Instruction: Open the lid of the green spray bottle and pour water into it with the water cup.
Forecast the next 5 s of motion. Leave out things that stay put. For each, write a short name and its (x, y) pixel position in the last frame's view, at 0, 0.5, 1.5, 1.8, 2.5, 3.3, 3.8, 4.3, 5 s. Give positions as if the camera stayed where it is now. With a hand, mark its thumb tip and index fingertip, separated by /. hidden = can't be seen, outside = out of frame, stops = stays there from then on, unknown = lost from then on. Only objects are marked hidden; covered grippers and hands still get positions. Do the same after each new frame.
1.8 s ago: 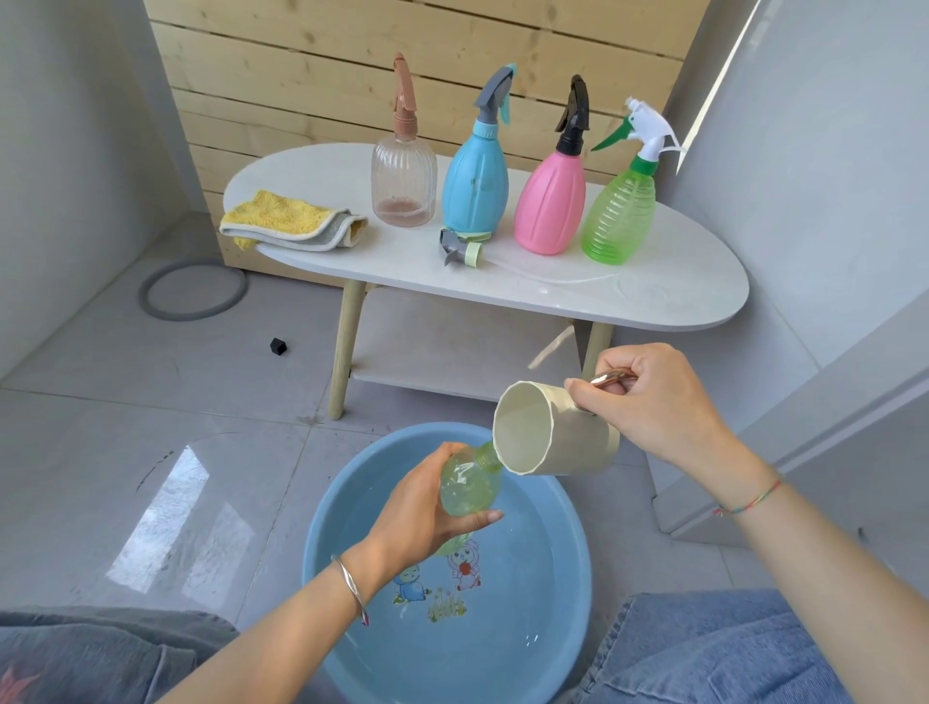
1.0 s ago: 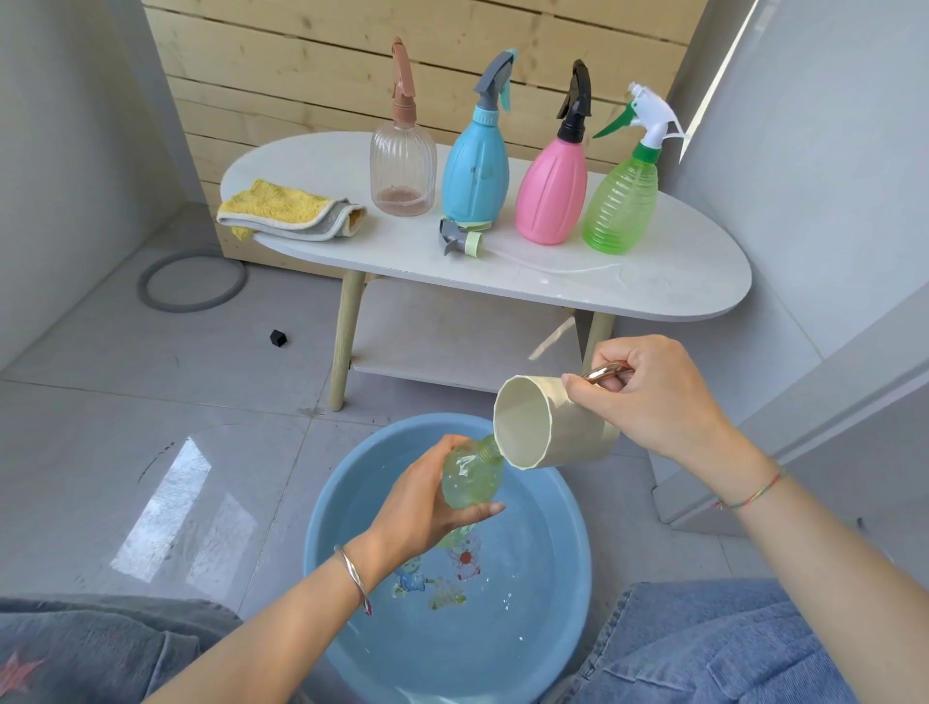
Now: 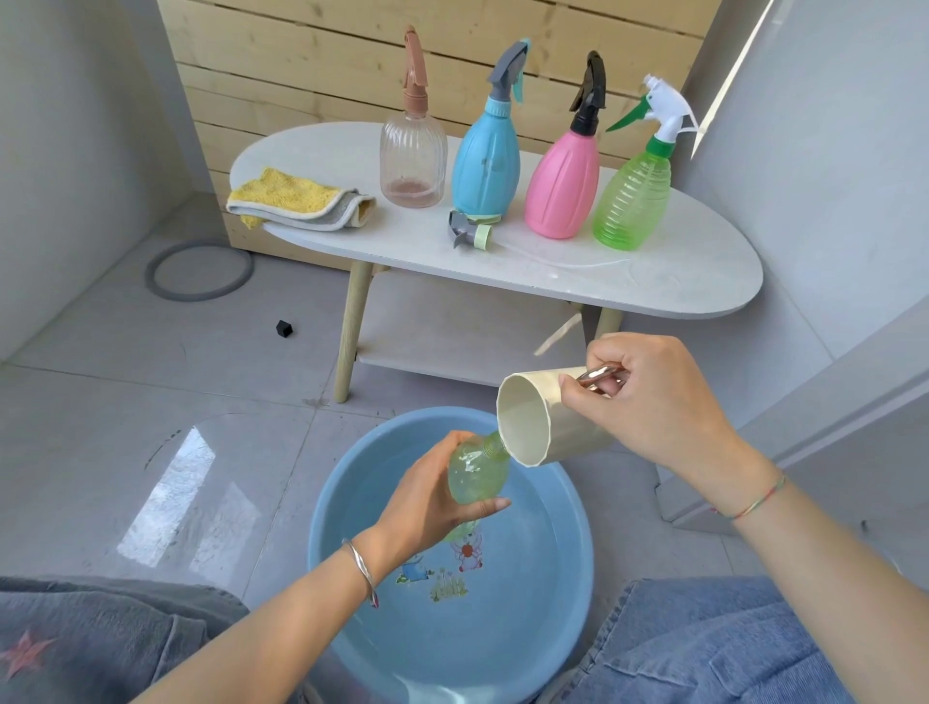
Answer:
pale green textured bottle: (475, 476) (476, 478) (476, 478) (474, 478) (450, 467) (428, 466) (422, 445) (424, 431) (472, 469)
cream cup with metal ring handle: (555, 415) (549, 414) (533, 401) (528, 399) (525, 496) (509, 574) (499, 525) (521, 384) (562, 409)
left hand: (514, 499)/(484, 445) (513, 499)/(486, 446) (513, 498)/(488, 446) (511, 494)/(486, 443) (490, 480)/(461, 436) (465, 475)/(438, 431) (460, 456)/(428, 414) (464, 438)/(429, 398) (514, 492)/(485, 434)
right hand: (565, 375)/(621, 394) (562, 382)/(612, 396) (538, 389)/(582, 402) (535, 391)/(578, 409) (527, 457)/(558, 479) (505, 538)/(533, 552) (530, 504)/(553, 514) (568, 344)/(590, 386) (605, 360)/(642, 399)

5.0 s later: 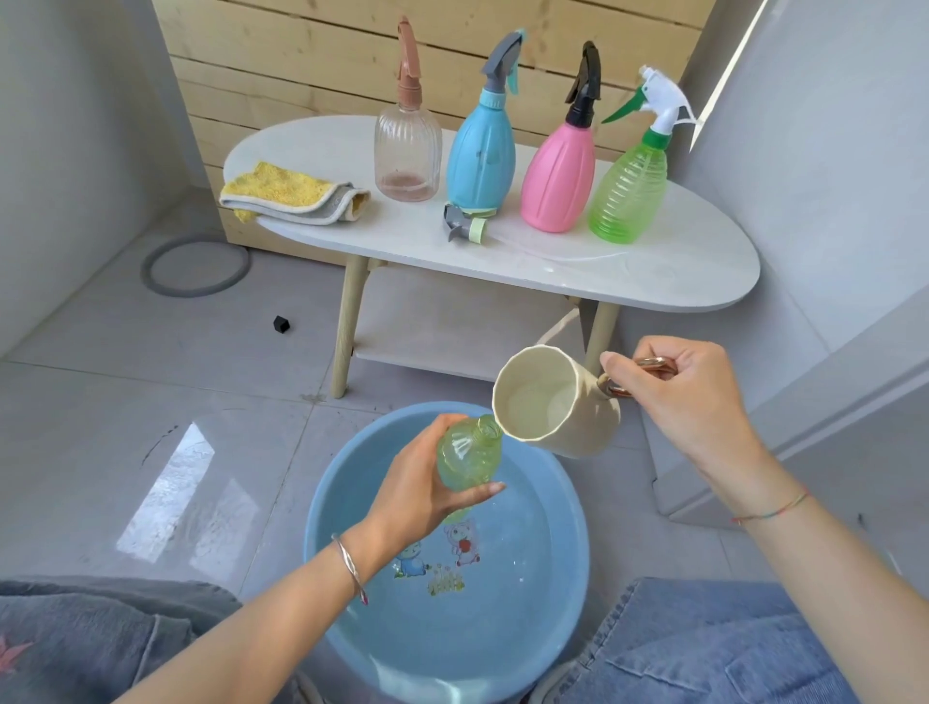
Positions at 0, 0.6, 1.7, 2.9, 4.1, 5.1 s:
pale green textured bottle: (467, 462) (469, 465) (471, 468) (471, 471) (471, 473) (471, 442)
left hand: (508, 485)/(480, 427) (507, 490)/(478, 435) (510, 490)/(482, 435) (511, 493)/(479, 437) (511, 495)/(479, 437) (512, 460)/(481, 408)
right hand: (599, 352)/(636, 391) (583, 365)/(637, 396) (572, 367)/(634, 394) (566, 372)/(624, 397) (556, 376)/(608, 399) (600, 333)/(644, 369)

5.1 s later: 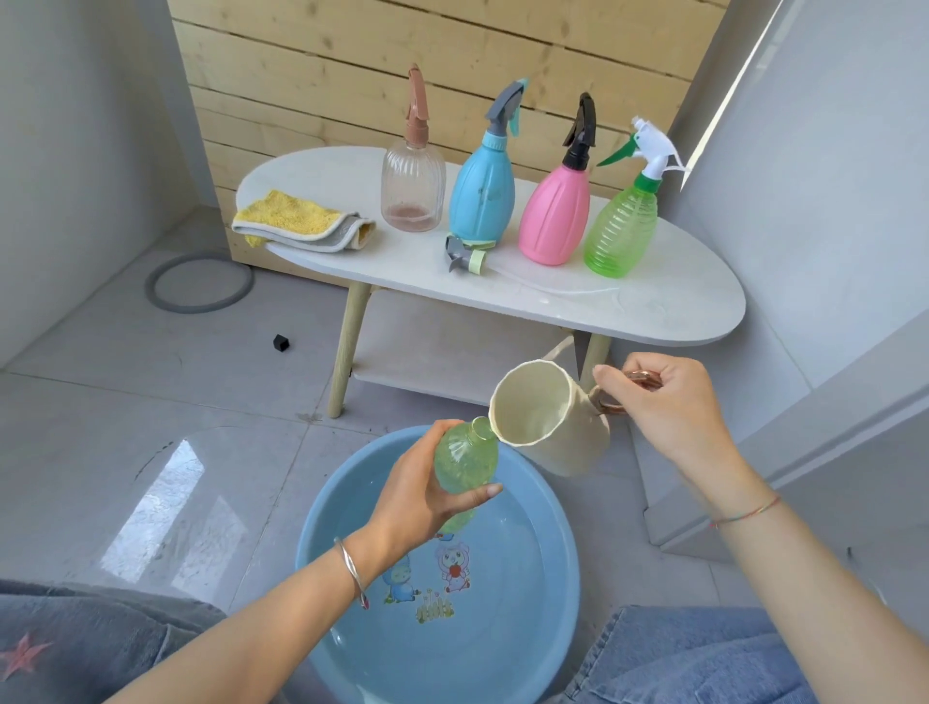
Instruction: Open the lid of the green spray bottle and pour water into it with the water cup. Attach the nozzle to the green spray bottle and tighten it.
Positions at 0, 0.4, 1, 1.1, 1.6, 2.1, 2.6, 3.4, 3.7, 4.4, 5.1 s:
pale green textured bottle: (464, 467) (491, 350) (544, 288) (547, 292) (526, 305) (427, 281) (388, 265) (500, 324) (515, 316) (484, 275) (497, 285)
cream cup with metal ring handle: (550, 418) (626, 298) (694, 268) (690, 271) (670, 269) stops
grey and pale green spray nozzle: (463, 257) (463, 257) (463, 257) (463, 257) (463, 257) (463, 257) (460, 239) outside outside (530, 149) (539, 149)
left hand: (504, 486)/(475, 434) (523, 365)/(491, 311) (588, 281)/(543, 250) (592, 284)/(548, 251) (572, 299)/(519, 257) (461, 278)/(428, 235) (428, 251)/(390, 213) (539, 332)/(507, 285) (557, 321)/(527, 283) (531, 274)/(498, 228) (544, 278)/(513, 227)
right hand: (590, 367)/(631, 402) (695, 284)/(721, 299) (742, 281)/(737, 304) (737, 283)/(728, 306) (728, 280)/(735, 299) (505, 235)/(516, 224) (463, 251)/(467, 235) outside (681, 35)/(685, 7) (507, 200)/(504, 166) (497, 205)/(523, 183)

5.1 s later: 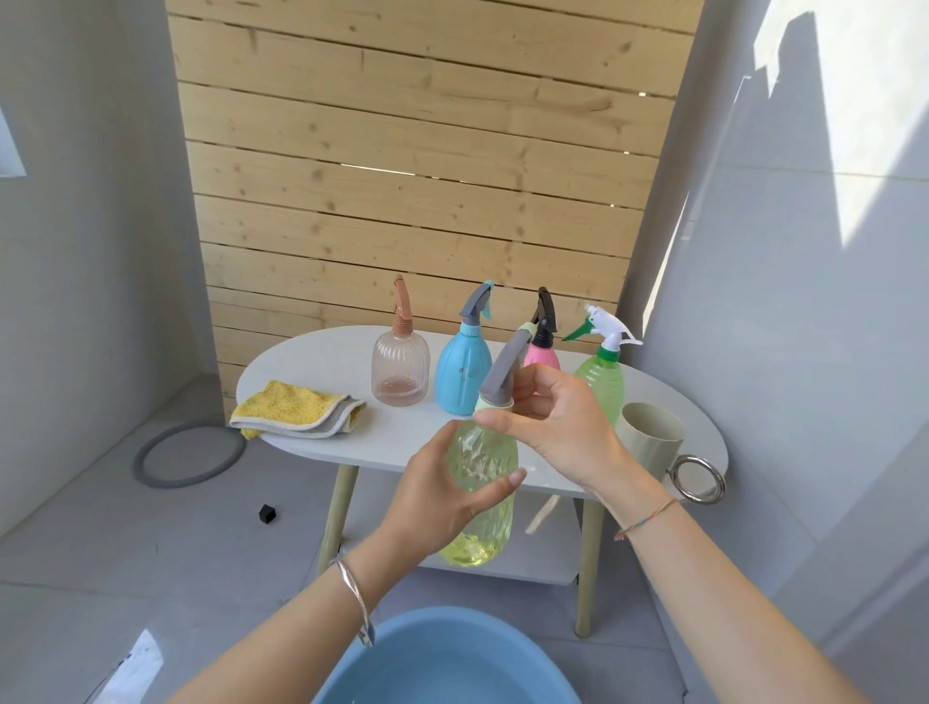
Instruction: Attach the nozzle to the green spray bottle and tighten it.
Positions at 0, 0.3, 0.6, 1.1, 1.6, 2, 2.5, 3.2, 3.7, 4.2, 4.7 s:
pale green textured bottle: (480, 486) (479, 436) (490, 399) (501, 413) stops
grey and pale green spray nozzle: (505, 369) (506, 328) (508, 301) (520, 323) (516, 321) (514, 321) (516, 321) (516, 323) (520, 321) (520, 325) (524, 328)
left hand: (525, 473)/(492, 422) (519, 426)/(489, 389) (526, 389)/(494, 363) (531, 416)/(497, 374) (534, 300)/(529, 297) (532, 308)/(527, 303) (533, 307)/(532, 300) (532, 308)/(528, 298) (490, 315)/(496, 323) (505, 437)/(494, 389) (508, 436)/(493, 388)
right hand: (474, 416)/(495, 394) (473, 369)/(493, 352) (485, 339)/(499, 324) (495, 356)/(509, 343) (498, 354)/(500, 342) (495, 351)/(498, 345) (493, 348)/(510, 346) (494, 354)/(499, 343) (498, 356)/(493, 339) (499, 358)/(492, 343) (505, 356)/(502, 343)

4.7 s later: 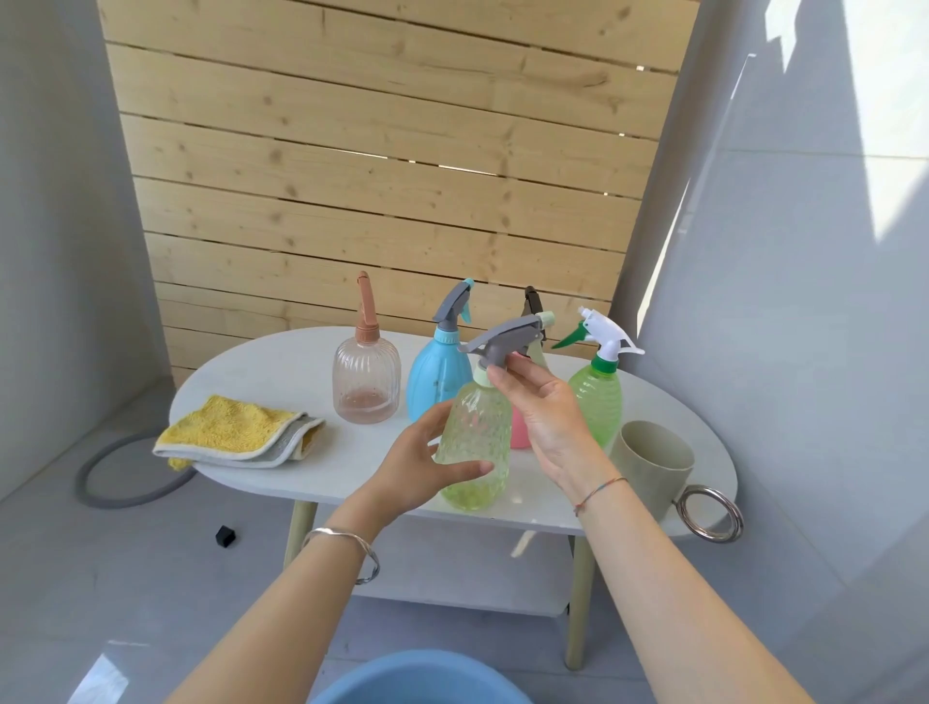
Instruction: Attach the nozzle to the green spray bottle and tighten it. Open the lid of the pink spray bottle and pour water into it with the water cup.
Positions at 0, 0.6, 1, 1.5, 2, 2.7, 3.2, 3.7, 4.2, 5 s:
pale green textured bottle: (475, 444) (474, 444) (473, 445) (472, 445) (472, 445) (402, 369) (231, 309) (280, 344) (296, 360) (310, 351)
grey and pale green spray nozzle: (507, 340) (506, 342) (506, 342) (507, 342) (509, 341) (434, 197) (264, 185) (286, 255) (307, 274) (318, 272)
left hand: (488, 465)/(472, 406) (488, 465)/(471, 408) (488, 465)/(472, 407) (486, 464)/(472, 408) (488, 462)/(472, 403) (380, 371)/(424, 386) (276, 333)/(233, 304) (294, 361)/(281, 332) (303, 369)/(282, 333) (319, 356)/(289, 323)
right hand: (484, 372)/(482, 355) (475, 371)/(485, 360) (471, 369)/(485, 364) (469, 371)/(472, 351) (468, 368)/(475, 351) (403, 252)/(387, 245) (198, 218)/(225, 238) (255, 285)/(270, 295) (290, 294)/(315, 271) (357, 323)/(358, 312)

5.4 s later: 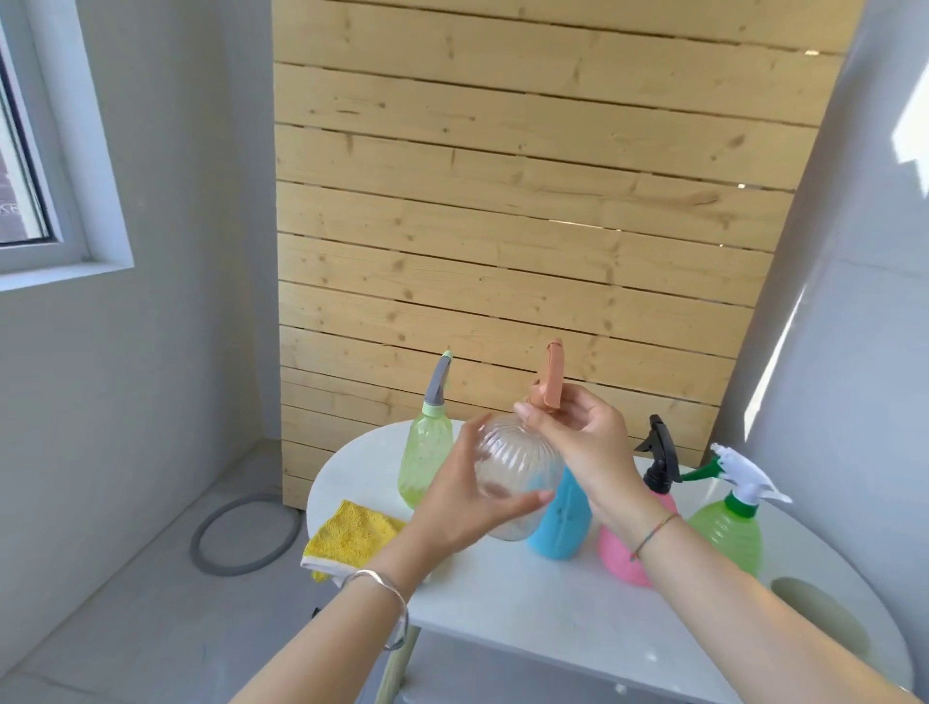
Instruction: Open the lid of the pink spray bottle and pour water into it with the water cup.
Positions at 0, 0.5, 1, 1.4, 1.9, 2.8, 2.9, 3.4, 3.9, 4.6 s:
cream cup with metal ring handle: (816, 624) (816, 624) (816, 624) (816, 624) (816, 624) (816, 624) (816, 624) (816, 624) (816, 624) (806, 642)
clear pink ribbed bottle: (515, 473) (607, 502) (694, 532) (726, 535) (677, 542) (509, 618) (500, 638) (500, 639) (588, 681) outside
dusty pink spray nozzle: (550, 379) (674, 361) (762, 340) (788, 337) (746, 353) (573, 483) (554, 520) (548, 574) stops
left hand: (549, 496)/(500, 420) (630, 486)/(584, 426) (772, 519)/(690, 464) (801, 488)/(746, 454) (754, 496)/(704, 473) (542, 599)/(505, 546) (528, 621)/(502, 569) (539, 628)/(496, 574) outside/(592, 614) outside
right hand: (517, 412)/(529, 397) (656, 389)/(614, 388) (755, 374)/(690, 370) (775, 364)/(711, 369) (704, 389)/(679, 368) (581, 518)/(576, 513) (565, 556)/(562, 547) (548, 585)/(549, 566) (771, 584)/(766, 574) outside

